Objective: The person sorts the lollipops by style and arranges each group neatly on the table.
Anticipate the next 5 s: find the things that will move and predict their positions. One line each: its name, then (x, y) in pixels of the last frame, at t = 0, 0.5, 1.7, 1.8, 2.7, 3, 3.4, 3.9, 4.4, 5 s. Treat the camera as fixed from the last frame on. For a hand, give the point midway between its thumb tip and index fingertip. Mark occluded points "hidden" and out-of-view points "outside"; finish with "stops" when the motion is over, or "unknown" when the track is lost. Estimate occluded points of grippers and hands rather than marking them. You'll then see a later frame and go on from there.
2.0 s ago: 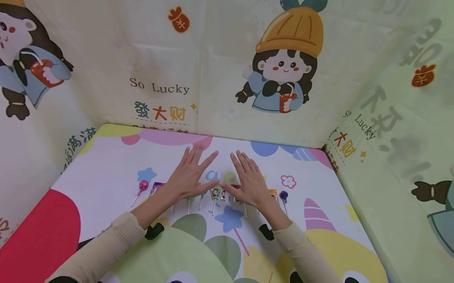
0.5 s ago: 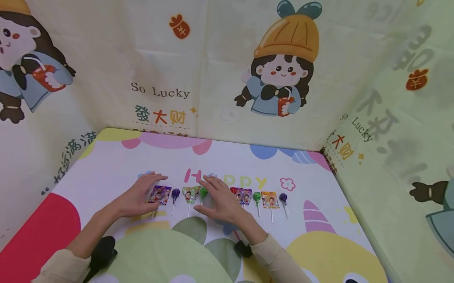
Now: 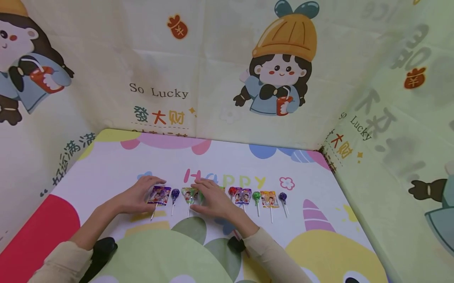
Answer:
purple packet lollipop: (160, 195) (160, 195) (163, 195) (163, 195) (165, 194) (167, 191) (168, 182) (173, 172) (175, 166) (174, 165)
left hand: (158, 197) (159, 200) (159, 200) (159, 200) (161, 198) (162, 196) (163, 187) (170, 176) (172, 169) (172, 168)

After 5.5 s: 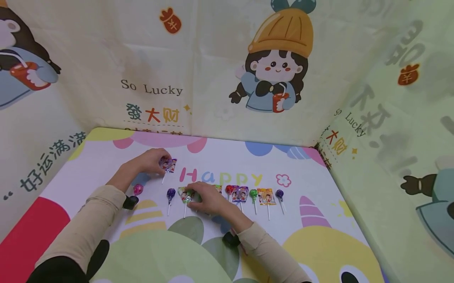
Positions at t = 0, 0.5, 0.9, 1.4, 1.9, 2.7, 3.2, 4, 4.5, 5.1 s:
green packet lollipop: (187, 195) (186, 195) (186, 195) (186, 194) (186, 186) (187, 172) (185, 167) stops
right hand: (184, 199) (184, 199) (185, 199) (184, 199) (185, 190) (185, 174) (183, 170) (183, 168) (184, 168) (188, 168)

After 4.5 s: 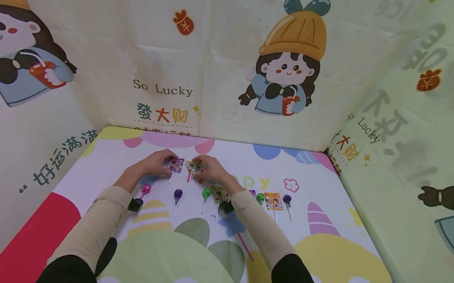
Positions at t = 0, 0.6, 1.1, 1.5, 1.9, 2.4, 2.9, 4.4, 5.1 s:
right hand: (191, 169) (196, 169) (198, 174) (201, 178) (205, 185) (208, 191) (214, 195) (217, 200) (216, 200)

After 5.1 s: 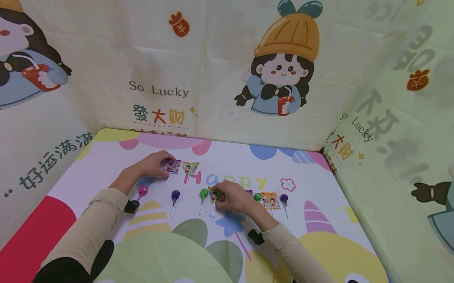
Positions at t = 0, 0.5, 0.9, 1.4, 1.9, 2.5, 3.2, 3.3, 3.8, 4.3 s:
green packet lollipop: (217, 196) (217, 195) (217, 193) (217, 185) (216, 177) (211, 170) stops
right hand: (213, 199) (213, 199) (213, 196) (213, 188) (212, 179) (206, 172) stops

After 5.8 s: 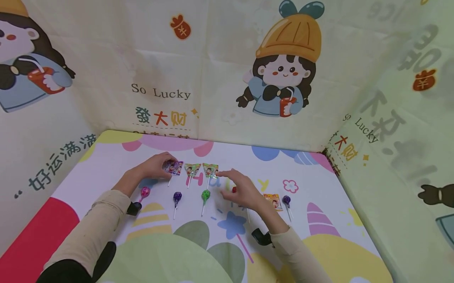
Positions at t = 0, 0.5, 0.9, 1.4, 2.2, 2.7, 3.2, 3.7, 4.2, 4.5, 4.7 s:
right hand: (218, 185) (224, 189) (230, 191) (239, 194) (245, 201) (244, 202) (244, 203) (244, 204) (246, 203) (248, 198) (247, 195)

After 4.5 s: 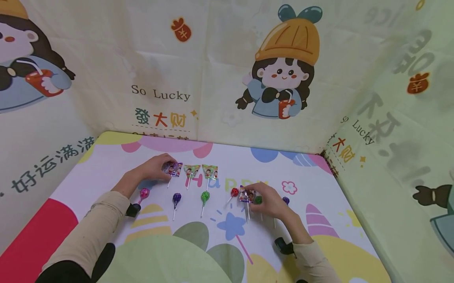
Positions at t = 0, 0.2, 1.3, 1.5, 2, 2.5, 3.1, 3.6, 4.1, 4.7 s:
purple packet lollipop: (247, 195) (247, 192) (237, 179) (234, 177) (230, 173) (229, 172) stops
right hand: (248, 199) (247, 197) (235, 182) (233, 181) (229, 177) (226, 175) (224, 176) (224, 177) (225, 176) (231, 178)

